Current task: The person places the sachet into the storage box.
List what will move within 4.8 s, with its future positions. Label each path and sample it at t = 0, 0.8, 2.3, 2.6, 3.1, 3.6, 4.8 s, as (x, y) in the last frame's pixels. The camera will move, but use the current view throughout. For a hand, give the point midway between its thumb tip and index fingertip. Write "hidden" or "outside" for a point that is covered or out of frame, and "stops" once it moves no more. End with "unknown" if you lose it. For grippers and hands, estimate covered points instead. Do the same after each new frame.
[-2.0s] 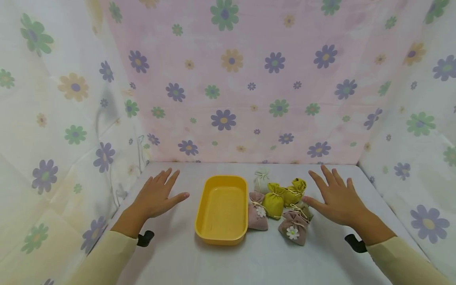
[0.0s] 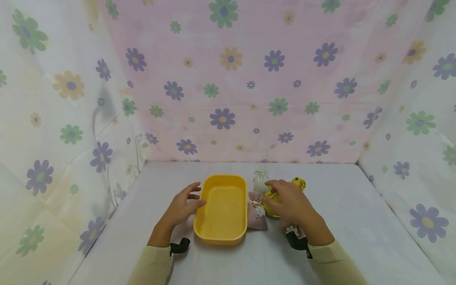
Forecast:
pink sachet with white daisy: (256, 213) (256, 213) (255, 213) (253, 210) (253, 202) (253, 194) (231, 186)
right hand: (258, 192) (249, 195) (247, 194) (245, 193) (246, 186) (247, 178) (224, 170)

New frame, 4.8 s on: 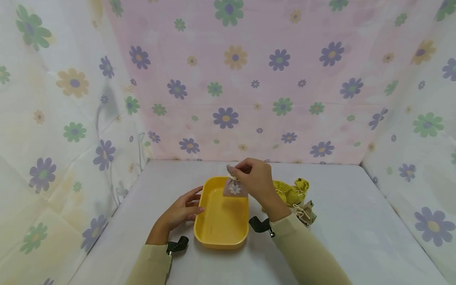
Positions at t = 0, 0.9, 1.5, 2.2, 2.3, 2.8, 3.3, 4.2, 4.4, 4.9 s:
pink sachet with white daisy: (234, 186) (222, 188) stops
right hand: (228, 170) (214, 174) (211, 179) (216, 179) (217, 179) (225, 179) (241, 183) (269, 199) (276, 202) (286, 214)

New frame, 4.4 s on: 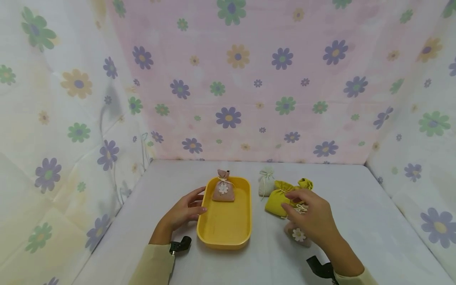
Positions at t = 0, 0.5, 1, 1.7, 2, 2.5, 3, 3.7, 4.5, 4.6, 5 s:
pink sachet with white daisy: (297, 234) (297, 234) (297, 234) (295, 230) (294, 227) (293, 221) (289, 212) (280, 200) (261, 190) (258, 189) (253, 185)
right hand: (279, 202) (289, 214) (291, 221) (292, 219) (292, 218) (291, 211) (286, 201) (276, 187) (256, 177) (255, 177) (248, 173)

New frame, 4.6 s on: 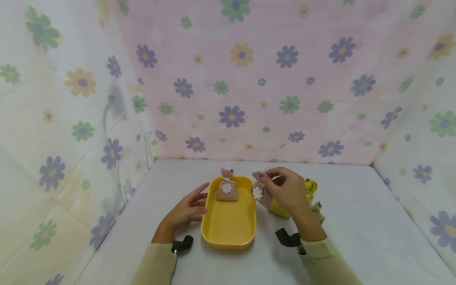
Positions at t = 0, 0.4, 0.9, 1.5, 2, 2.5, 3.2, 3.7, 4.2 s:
pink sachet with white daisy: (261, 190) (256, 186) (248, 185) (244, 189) stops
right hand: (258, 177) (251, 173) (244, 172) (240, 178) (239, 180) (238, 182) (245, 181) (258, 179) (276, 177)

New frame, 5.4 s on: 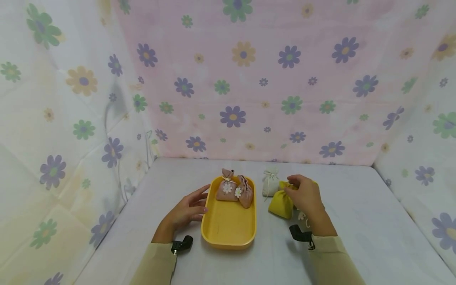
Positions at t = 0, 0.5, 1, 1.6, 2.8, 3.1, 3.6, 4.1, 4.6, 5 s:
yellow drawstring sachet: (282, 202) (281, 204) (281, 205) (281, 206) (281, 199) (276, 198) (269, 195) (262, 195) (250, 198) (240, 199)
right hand: (282, 183) (280, 185) (276, 185) (273, 187) (274, 181) (269, 179) (261, 177) (253, 177) (240, 180) (230, 183)

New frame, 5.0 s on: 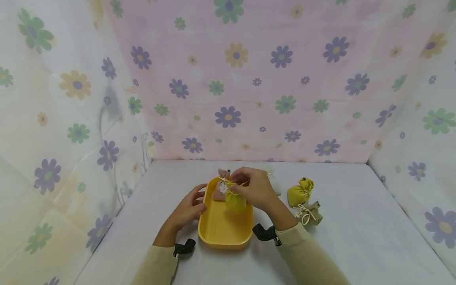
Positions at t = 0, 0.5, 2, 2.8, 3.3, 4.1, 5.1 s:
yellow drawstring sachet: (235, 199) (228, 201) (223, 205) stops
right hand: (226, 183) (218, 186) (211, 191) (221, 184) (234, 181) (265, 175) (293, 171)

